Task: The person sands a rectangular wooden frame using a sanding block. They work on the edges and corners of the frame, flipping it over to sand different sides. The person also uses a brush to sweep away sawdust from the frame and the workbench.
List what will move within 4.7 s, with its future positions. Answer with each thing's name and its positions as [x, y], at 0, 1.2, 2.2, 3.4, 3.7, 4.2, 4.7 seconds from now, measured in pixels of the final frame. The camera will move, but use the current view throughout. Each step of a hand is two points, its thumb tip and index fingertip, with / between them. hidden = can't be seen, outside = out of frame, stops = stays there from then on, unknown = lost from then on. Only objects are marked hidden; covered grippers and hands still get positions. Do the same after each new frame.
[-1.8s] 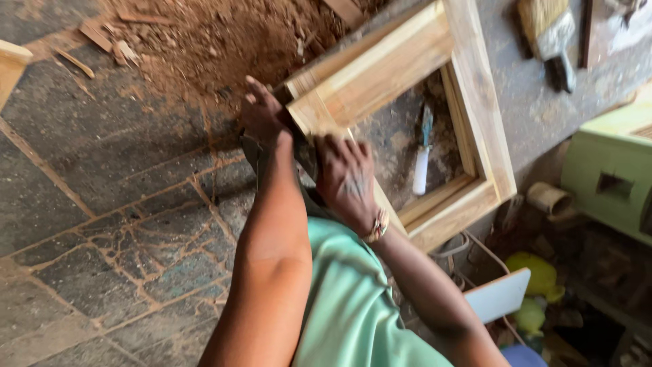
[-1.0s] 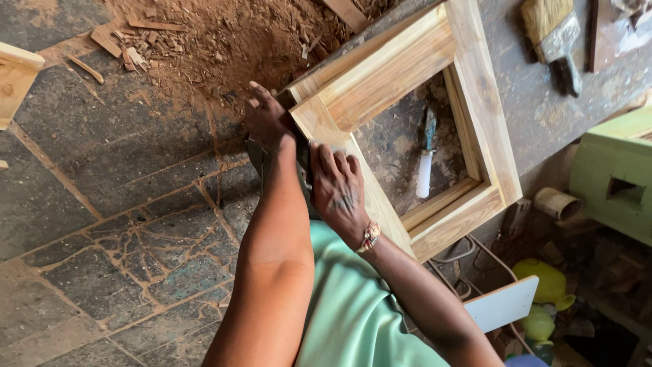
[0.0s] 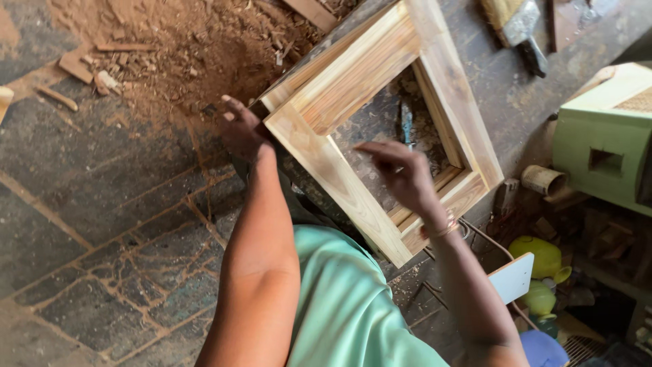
dark flat sanding block: [369, 152] [401, 204] [375, 296] [364, 237] [374, 242] [376, 252] [383, 259]
rectangular wooden frame: [387, 133] [375, 131] [381, 135] [376, 124] [375, 122] [379, 121] [376, 117]
left hand: [223, 97]/[234, 114] [224, 78]/[228, 105] [301, 182]/[348, 165] [336, 182]/[323, 160] [334, 181]/[318, 159] [338, 179]/[322, 160] [336, 176]/[318, 158]
right hand: [374, 163]/[361, 149] [402, 208]/[410, 191] [379, 303]/[390, 293] [359, 251]/[371, 234] [373, 245]/[375, 235] [377, 262]/[379, 246] [383, 272]/[386, 254]

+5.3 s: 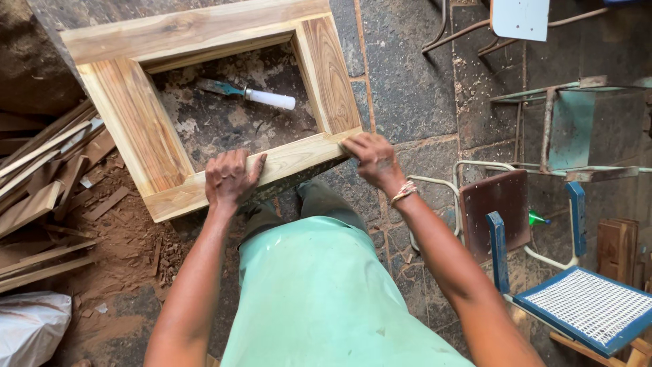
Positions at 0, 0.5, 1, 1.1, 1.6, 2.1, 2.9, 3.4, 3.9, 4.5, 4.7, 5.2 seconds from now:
dark flat sanding block: [349, 148] [352, 148] [356, 149] [359, 140] [346, 156] [394, 157] [458, 91] outside outside outside outside outside
rectangular wooden frame: [217, 103] [219, 102] [220, 102] [219, 103] [223, 100] [226, 100] [219, 103] [215, 113] [227, 113] [233, 103] stops
left hand: [263, 158]/[244, 167] [262, 158]/[243, 166] [263, 158]/[244, 170] [262, 158]/[244, 168] [262, 156]/[244, 164] [251, 152]/[238, 156] [247, 128]/[228, 136] [247, 131]/[232, 148] [265, 122]/[247, 142] [283, 56]/[281, 74] [294, 62]/[296, 80] [287, 48]/[290, 67]
right hand: [360, 153]/[345, 144] [362, 158]/[347, 144] [362, 148]/[349, 142] [367, 144]/[353, 140] [357, 154]/[342, 151] [394, 156]/[391, 142] [473, 88]/[459, 74] outside outside outside outside outside

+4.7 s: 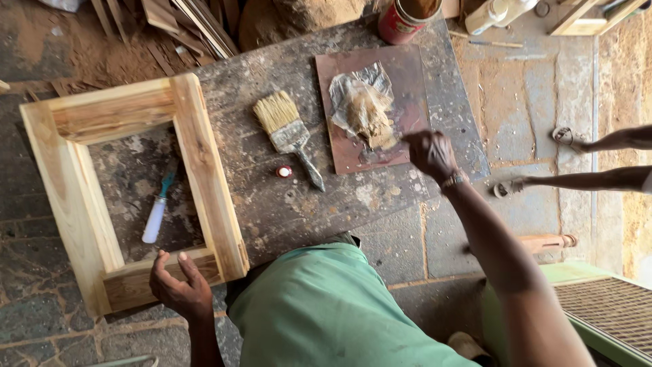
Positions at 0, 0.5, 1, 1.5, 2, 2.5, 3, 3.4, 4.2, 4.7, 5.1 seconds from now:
dark flat sanding block: [410, 141] [368, 148] [386, 148] [378, 137] [384, 130] [409, 143] [388, 145] [400, 169] [243, 280] [202, 280] [215, 264]
rectangular wooden frame: [134, 194] [136, 192] [136, 192] [136, 191] [139, 190] [139, 191] [139, 191] [144, 189] [162, 196] [165, 203] [169, 210]
left hand: [182, 253]/[168, 254] [198, 247]/[184, 248] [192, 243]/[179, 244] [195, 242]/[182, 244] [196, 239]/[186, 239] [198, 239]/[187, 239] [188, 246]/[176, 246] [169, 252]/[152, 251] [82, 231]/[66, 217] [85, 216]/[67, 202] [83, 219]/[75, 206]
right hand: [414, 138]/[399, 141] [367, 146]/[366, 156] [389, 153]/[382, 151] [377, 124]/[379, 138] [390, 124]/[384, 126] [415, 142]/[401, 137] [399, 140]/[384, 142] [409, 174]/[397, 162] [250, 287]/[242, 271] [205, 296]/[189, 281] [217, 272]/[212, 263]

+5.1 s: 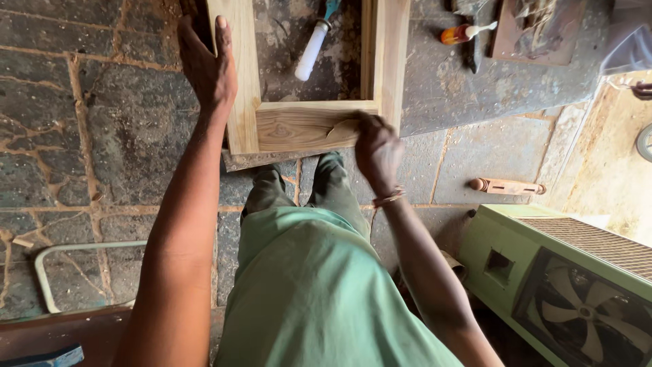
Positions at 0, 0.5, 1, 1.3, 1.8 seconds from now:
dark flat sanding block: [357, 122] [342, 151] [355, 149] [356, 127] [336, 141]
right hand: [360, 131]/[350, 121] [347, 155]/[333, 140] [366, 158]/[352, 144] [360, 128]/[359, 124] [333, 149]/[319, 132]

